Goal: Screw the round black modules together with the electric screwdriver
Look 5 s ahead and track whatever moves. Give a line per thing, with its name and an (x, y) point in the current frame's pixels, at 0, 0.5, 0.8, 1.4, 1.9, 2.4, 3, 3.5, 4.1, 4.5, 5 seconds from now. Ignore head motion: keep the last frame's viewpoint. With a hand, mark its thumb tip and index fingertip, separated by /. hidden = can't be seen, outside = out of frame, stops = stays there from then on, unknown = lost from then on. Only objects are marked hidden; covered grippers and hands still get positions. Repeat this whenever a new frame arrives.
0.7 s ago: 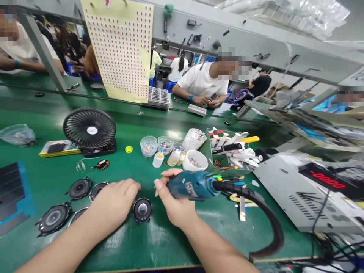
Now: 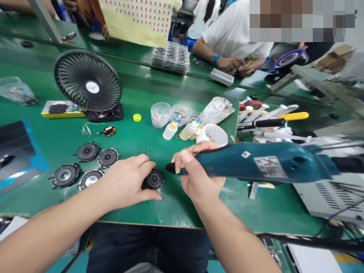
teal electric screwdriver: (250, 163) (239, 159) (235, 161) (218, 145) (244, 155) (232, 167) (232, 168) (233, 169) (232, 169) (233, 174) (241, 166)
left hand: (158, 192)/(154, 167) (155, 189)/(153, 167) (155, 189)/(153, 169) (157, 190)/(151, 171) (153, 171)/(153, 165) (144, 167)/(148, 168) (156, 178)/(160, 164) (157, 190)/(161, 170) (157, 189)/(161, 170) (157, 190)/(160, 170) (161, 187)/(161, 171)
right hand: (182, 149)/(198, 151) (173, 148)/(189, 145) (171, 149)/(186, 146) (156, 143)/(173, 146) (182, 142)/(198, 142) (172, 162)/(186, 155) (174, 162)/(186, 156) (171, 163)/(186, 158) (171, 164)/(184, 159) (166, 170)/(181, 168) (181, 164)/(194, 162)

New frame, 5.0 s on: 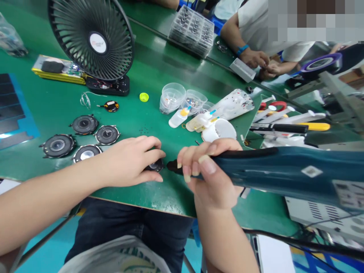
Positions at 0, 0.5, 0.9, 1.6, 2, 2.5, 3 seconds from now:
teal electric screwdriver: (282, 171) (306, 161) (297, 164) (246, 136) (248, 133) (261, 134) (253, 127)
round black module: (155, 163) (156, 162) (153, 164) (144, 129) (144, 124) (130, 136) (153, 131)
left hand: (161, 174)/(162, 158) (162, 173)/(166, 162) (156, 178)/(164, 148) (146, 112)/(150, 125) (155, 126)/(148, 118) (140, 147)/(139, 118) (167, 135)/(150, 115)
right hand: (197, 156)/(211, 156) (216, 133)/(229, 135) (211, 135)/(225, 136) (206, 124)/(213, 127) (206, 123)/(213, 125) (213, 125)/(220, 125) (217, 120)/(220, 122)

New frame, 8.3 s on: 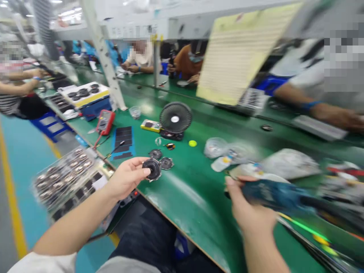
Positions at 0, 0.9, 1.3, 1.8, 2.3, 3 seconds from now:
teal electric screwdriver: hidden (257, 193) (259, 196) (263, 200) (263, 203) outside
round black module: (151, 169) (222, 183) (220, 182) (217, 179) (216, 181) (208, 164)
left hand: (151, 169)/(151, 161) (216, 191)/(220, 166) (217, 191)/(216, 171) (214, 189)/(211, 170) (211, 187)/(216, 166) (202, 156)/(206, 165)

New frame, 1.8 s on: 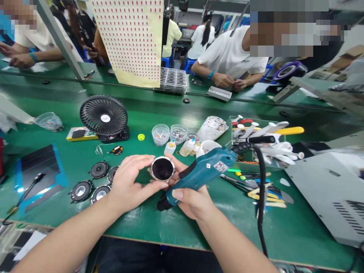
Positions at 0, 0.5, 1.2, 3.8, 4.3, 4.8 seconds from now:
teal electric screwdriver: (199, 174) (199, 176) (257, 174) hidden (317, 231) (317, 231)
round black module: (163, 169) (161, 173) (150, 157) (163, 170) (167, 177) (167, 177)
left hand: (163, 180)/(155, 162) (161, 179)/(156, 157) (138, 154)/(152, 157) (174, 187)/(169, 155) (170, 190)/(164, 160) (170, 190)/(165, 160)
right hand: (173, 192)/(164, 152) (169, 199)/(164, 158) (213, 182)/(211, 156) (161, 164)/(149, 168) (180, 168)/(160, 167) (178, 171)/(160, 168)

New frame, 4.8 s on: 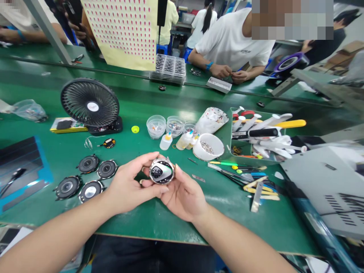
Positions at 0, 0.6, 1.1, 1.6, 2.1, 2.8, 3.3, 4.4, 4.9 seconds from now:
round black module: (162, 171) (161, 172) (160, 172) (159, 171) (158, 171) (148, 165) (156, 167) stops
black tweezers: hidden hidden hidden hidden hidden hidden (227, 176) (206, 181) (199, 160)
left hand: (165, 185)/(160, 154) (164, 185)/(161, 154) (163, 185)/(159, 154) (158, 182)/(171, 170) (157, 181)/(169, 175) (161, 177)/(147, 150) (162, 181)/(157, 155) (159, 184)/(155, 155) (159, 184)/(157, 154)
right hand: (174, 165)/(155, 162) (175, 167)/(156, 160) (174, 165)/(155, 160) (171, 170)/(159, 171) (172, 164)/(159, 166) (215, 179)/(216, 172) (228, 181)/(228, 180) (194, 183)/(192, 181) (195, 161)/(192, 155)

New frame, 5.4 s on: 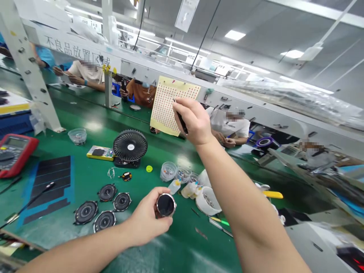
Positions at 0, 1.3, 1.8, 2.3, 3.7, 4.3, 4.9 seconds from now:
round black module: (166, 206) (164, 202) (160, 202) (160, 206) (161, 212) stops
black tweezers: (181, 120) (197, 115) (207, 194) (204, 237) (197, 246) (197, 248) (201, 245)
left hand: (172, 223)/(171, 195) (171, 217)/(167, 190) (170, 213)/(164, 189) (169, 217)/(163, 194) (168, 219)/(167, 201) (169, 211)/(166, 203) (166, 202)/(162, 198)
right hand: (176, 113)/(169, 105) (191, 108)/(184, 100) (191, 181)/(196, 180) (185, 231)/(192, 223) (177, 238)/(181, 231) (175, 239)/(180, 230) (180, 237)/(185, 230)

